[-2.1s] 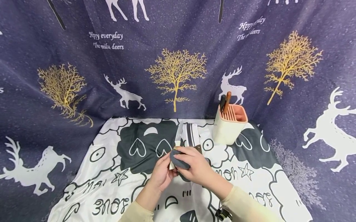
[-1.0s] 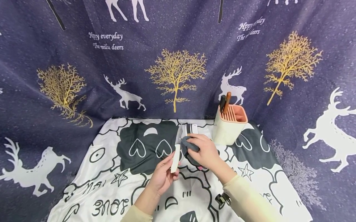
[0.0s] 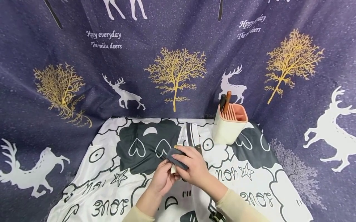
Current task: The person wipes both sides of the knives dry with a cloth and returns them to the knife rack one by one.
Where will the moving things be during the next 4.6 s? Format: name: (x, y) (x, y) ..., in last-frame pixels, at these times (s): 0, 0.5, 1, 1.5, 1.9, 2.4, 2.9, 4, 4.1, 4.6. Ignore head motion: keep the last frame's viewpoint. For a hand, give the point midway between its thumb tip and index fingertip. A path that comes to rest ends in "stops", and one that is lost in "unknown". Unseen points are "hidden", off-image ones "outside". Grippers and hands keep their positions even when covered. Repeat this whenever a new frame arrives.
small white-handled knife: (174, 166) (182, 154) (179, 146) (180, 147) (181, 159) (181, 151) (183, 153) (182, 156) stops
gray and pink cloth: (179, 161) (188, 155) (185, 165) (184, 164) (189, 158) (199, 161) (191, 172) (192, 175) (193, 174) (205, 151)
left hand: (176, 158) (178, 158) (177, 155) (179, 159) (179, 160) (179, 160) (181, 161) (180, 165) (180, 165) (180, 168)
right hand: (173, 161) (184, 150) (180, 161) (179, 160) (184, 153) (197, 144) (191, 151) (191, 154) (194, 153) (201, 137)

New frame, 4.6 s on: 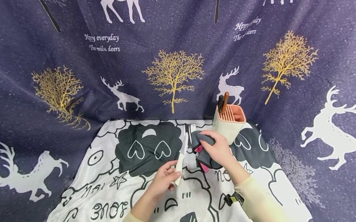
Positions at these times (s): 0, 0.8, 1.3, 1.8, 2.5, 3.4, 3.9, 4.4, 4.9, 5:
small white-handled knife: (181, 157) (180, 158) (181, 157) (180, 156) (178, 158) (181, 157) (180, 157) (173, 157) (170, 155) (170, 156)
gray and pink cloth: (204, 152) (189, 159) (192, 148) (194, 146) (189, 158) (192, 152) (198, 143) (183, 155) (177, 160) (178, 160)
left hand: (179, 168) (179, 165) (180, 164) (179, 165) (178, 163) (178, 167) (177, 168) (172, 164) (169, 160) (169, 160)
right hand: (199, 138) (178, 150) (181, 139) (188, 130) (182, 150) (184, 143) (193, 133) (180, 149) (169, 150) (169, 149)

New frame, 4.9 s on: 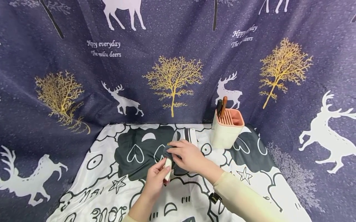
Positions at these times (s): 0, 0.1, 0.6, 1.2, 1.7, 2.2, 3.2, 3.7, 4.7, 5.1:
small white-handled knife: (170, 158) (170, 159) (173, 159) (180, 157) (180, 155) (179, 154) (180, 154) (179, 150) stops
gray and pink cloth: (177, 163) (177, 163) (184, 153) (199, 146) (193, 160) (193, 160) (190, 160) (190, 174) (196, 186) (197, 187)
left hand: (169, 163) (169, 163) (172, 165) (177, 166) (178, 164) (175, 162) (176, 157) (175, 160) stops
right hand: (169, 153) (169, 152) (176, 142) (194, 129) (193, 138) (192, 140) (180, 148) (176, 159) (180, 177) (183, 177)

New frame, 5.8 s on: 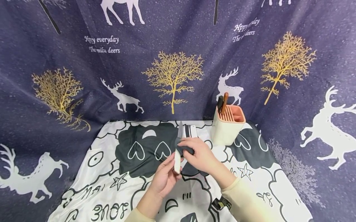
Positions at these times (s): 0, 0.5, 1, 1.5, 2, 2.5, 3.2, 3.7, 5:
gray and pink cloth: (189, 162) (192, 175) (194, 182) (199, 188) (194, 160) (194, 171) (195, 186) (207, 189) (244, 172)
right hand: (181, 149) (178, 162) (179, 172) (183, 179) (185, 148) (181, 159) (180, 178) (194, 180) (238, 160)

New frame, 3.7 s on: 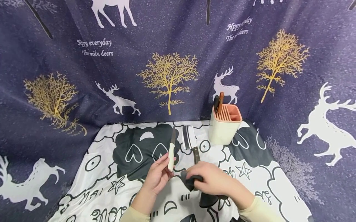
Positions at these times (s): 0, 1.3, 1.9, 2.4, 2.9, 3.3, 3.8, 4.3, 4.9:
small white-handled knife: (172, 147) (174, 146) (179, 144) (184, 117) (200, 89) (213, 81) (225, 88) (227, 95) (226, 96)
gray and pink cloth: (203, 190) (242, 171) (244, 171) (248, 170) (247, 167) stops
left hand: (170, 156) (170, 156) (174, 152) (175, 121) (190, 89) (204, 79) (225, 77) (229, 85) (230, 86)
right hand: (191, 181) (236, 159) (235, 159) (240, 153) (248, 139) (239, 129) (227, 127) stops

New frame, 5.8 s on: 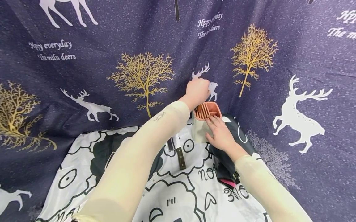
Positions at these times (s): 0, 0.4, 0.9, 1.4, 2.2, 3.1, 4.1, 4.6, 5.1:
dark-handled cleaver: (176, 146) (176, 146) (176, 146) (176, 146) (176, 146) (176, 146) (176, 146) (169, 144) (169, 143)
left hand: (207, 89) (209, 92) (208, 99) (206, 101) (204, 101) (133, 147) (176, 159) (179, 161) (180, 160)
right hand: (206, 126) (206, 126) (206, 126) (206, 126) (206, 126) (205, 139) (218, 159) stops

